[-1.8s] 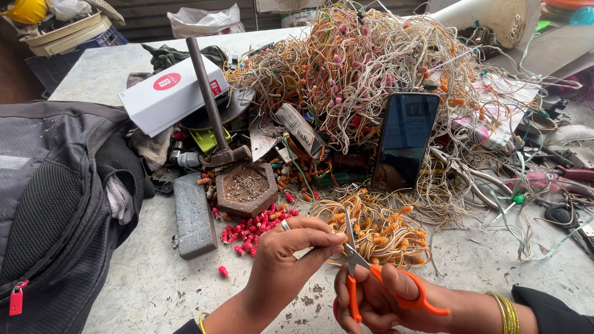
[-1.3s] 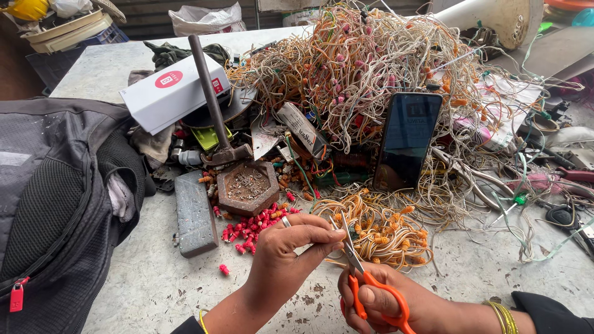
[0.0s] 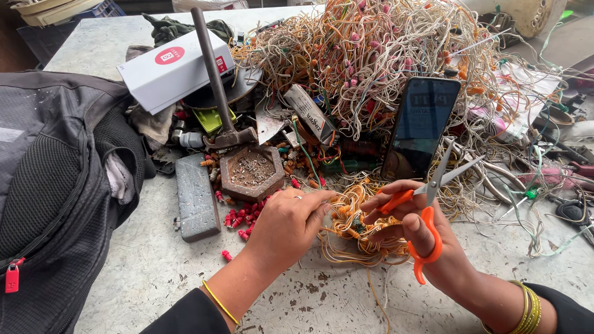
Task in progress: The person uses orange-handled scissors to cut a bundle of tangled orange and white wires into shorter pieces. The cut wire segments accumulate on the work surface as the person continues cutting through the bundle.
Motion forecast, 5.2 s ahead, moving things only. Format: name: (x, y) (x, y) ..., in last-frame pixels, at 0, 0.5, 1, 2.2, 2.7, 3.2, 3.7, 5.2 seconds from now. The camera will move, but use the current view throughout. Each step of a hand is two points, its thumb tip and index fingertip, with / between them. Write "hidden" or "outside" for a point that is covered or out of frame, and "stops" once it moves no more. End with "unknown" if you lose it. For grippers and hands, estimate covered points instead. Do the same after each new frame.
orange-handled scissors: (427, 204) (424, 204) (420, 206) (372, 263) (371, 255) (374, 257) (372, 259) (403, 216)
small bundle of orange and white wires: (362, 223) (361, 221) (363, 224) (380, 219) (391, 224) (392, 227) (391, 228) (364, 225)
left hand: (326, 208)/(333, 195) (312, 200)/(320, 190) (346, 213)/(344, 202) (330, 201)/(331, 192) (348, 227)/(350, 218) (341, 237)/(352, 229) (340, 237)/(354, 231) (337, 253)/(341, 249)
right hand: (411, 216)/(388, 190) (407, 215)/(385, 192) (402, 221)/(383, 193) (369, 294)/(343, 271) (382, 253)/(350, 280) (395, 257)/(345, 282) (381, 253)/(352, 286) (396, 231)/(380, 232)

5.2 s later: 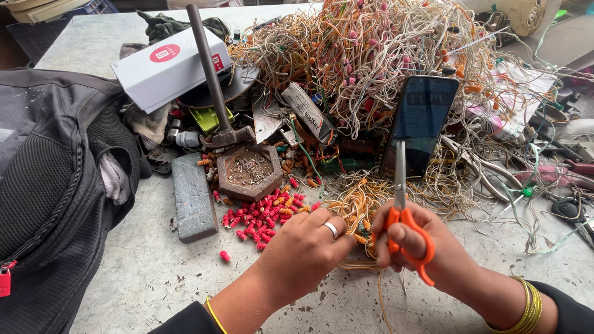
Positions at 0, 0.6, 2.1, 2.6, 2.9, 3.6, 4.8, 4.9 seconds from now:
orange-handled scissors: (401, 213) (415, 210) (370, 256) (372, 253) (370, 256) (371, 254) (389, 226) (389, 227)
small bundle of orange and white wires: (362, 223) (362, 220) (385, 219) (387, 220) (384, 217) (373, 215) stops
left hand: (335, 251)/(339, 247) (346, 242)/(345, 224) (340, 208)/(343, 198) (346, 230)/(352, 218) (346, 230)/(354, 216) (306, 200)/(312, 199) (326, 213)/(323, 212) (333, 205)/(336, 204)
right hand: (395, 229)/(379, 230) (404, 234)/(379, 205) (377, 248)/(348, 286) (397, 252)/(349, 283) (380, 264)/(353, 279) (365, 279)/(367, 279) (365, 251)/(359, 209) (364, 249)/(360, 207)

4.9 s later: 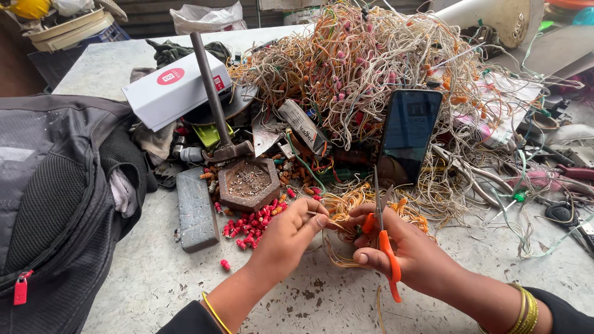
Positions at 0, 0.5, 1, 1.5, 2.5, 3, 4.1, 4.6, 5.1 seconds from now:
orange-handled scissors: (381, 234) (356, 273) (359, 266) (359, 265) (432, 212) (432, 208) (355, 279) (362, 275) (361, 276)
small bundle of orange and white wires: (366, 223) (372, 225) (379, 227) (382, 228) (362, 229) (370, 269) (381, 243) (395, 237) (391, 234)
left hand: (326, 214)/(329, 213) (318, 216)/(320, 207) (337, 237)/(337, 226) (340, 235)/(340, 225) (334, 228)/(333, 188) (335, 238)/(341, 212) (324, 225)/(324, 213) (340, 249)/(340, 237) (340, 248)/(342, 237)
right hand: (357, 256)/(354, 216) (353, 268)/(343, 298) (362, 266)/(340, 287) (361, 267)/(344, 288) (433, 229)/(396, 206) (446, 216)/(387, 198) (364, 287)/(336, 311) (373, 275)/(341, 299) (366, 299)/(352, 303)

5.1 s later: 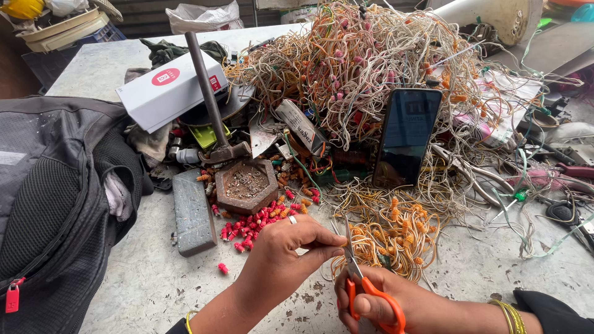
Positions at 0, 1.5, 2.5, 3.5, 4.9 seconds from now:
orange-handled scissors: (359, 280) (355, 331) (355, 285) (362, 278) (427, 221)
small bundle of orange and white wires: (390, 238) (384, 239) (373, 233) (381, 229) (369, 248)
left hand: (338, 252)/(340, 241) (339, 250)/(338, 241) (323, 226)/(325, 213) (337, 239)/(341, 236) (334, 250)/(331, 239)
right hand: (364, 304)/(350, 308) outside (355, 300)/(346, 318) (358, 304)/(347, 295) (428, 246)/(382, 209)

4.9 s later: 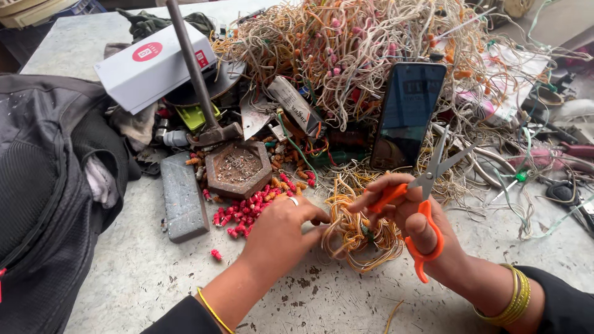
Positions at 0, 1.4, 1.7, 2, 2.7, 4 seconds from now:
orange-handled scissors: (421, 199) (386, 259) (376, 251) (378, 243) (352, 259) (356, 251)
small bundle of orange and white wires: (362, 228) (375, 216) stops
left hand: (327, 231)/(324, 221) (320, 216)/(327, 199) (316, 207)/(327, 203) (324, 221)/(324, 210) (314, 209)/(310, 196) (335, 233)/(332, 223)
right hand: (423, 224)/(376, 188) (369, 308)/(343, 222) (354, 294)/(336, 230) (361, 284)/(339, 232) (357, 274)/(335, 288) (343, 273)/(355, 275)

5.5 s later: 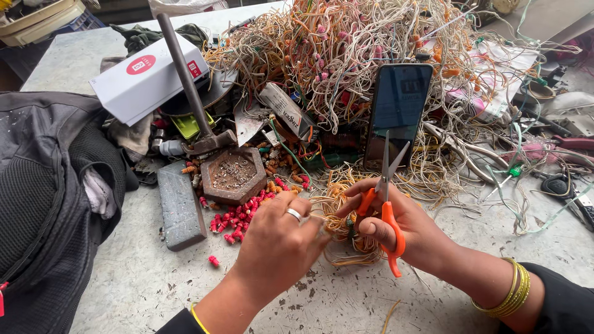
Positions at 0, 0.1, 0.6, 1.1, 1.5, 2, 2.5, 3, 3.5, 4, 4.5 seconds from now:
orange-handled scissors: (383, 202) (383, 202) (379, 208) (380, 203) (379, 206) (378, 201) (377, 229) (351, 259) (354, 256) (352, 250) (351, 256)
small bundle of orange and white wires: (351, 223) (351, 222) (353, 221) (349, 222) (352, 221) (350, 219) (351, 211) (360, 214) stops
left hand: (326, 239)/(315, 222) (327, 239)/(312, 221) (330, 233)/(317, 214) (320, 243)/(333, 231) (320, 238)/(332, 228) (331, 232)/(327, 223) (314, 215)/(314, 205) (312, 214)/(315, 202) (333, 234)/(334, 219) (319, 218)/(321, 210) (318, 219)/(321, 207)
right hand: (363, 224)/(351, 194) (364, 224)/(350, 194) (365, 241)/(345, 206) (366, 226)/(348, 202) (355, 232)/(347, 197) (355, 222)/(346, 192) (353, 269)/(339, 234) (345, 268)/(333, 285) (348, 275)/(337, 280) (345, 270)/(355, 277) (365, 248)/(346, 299)

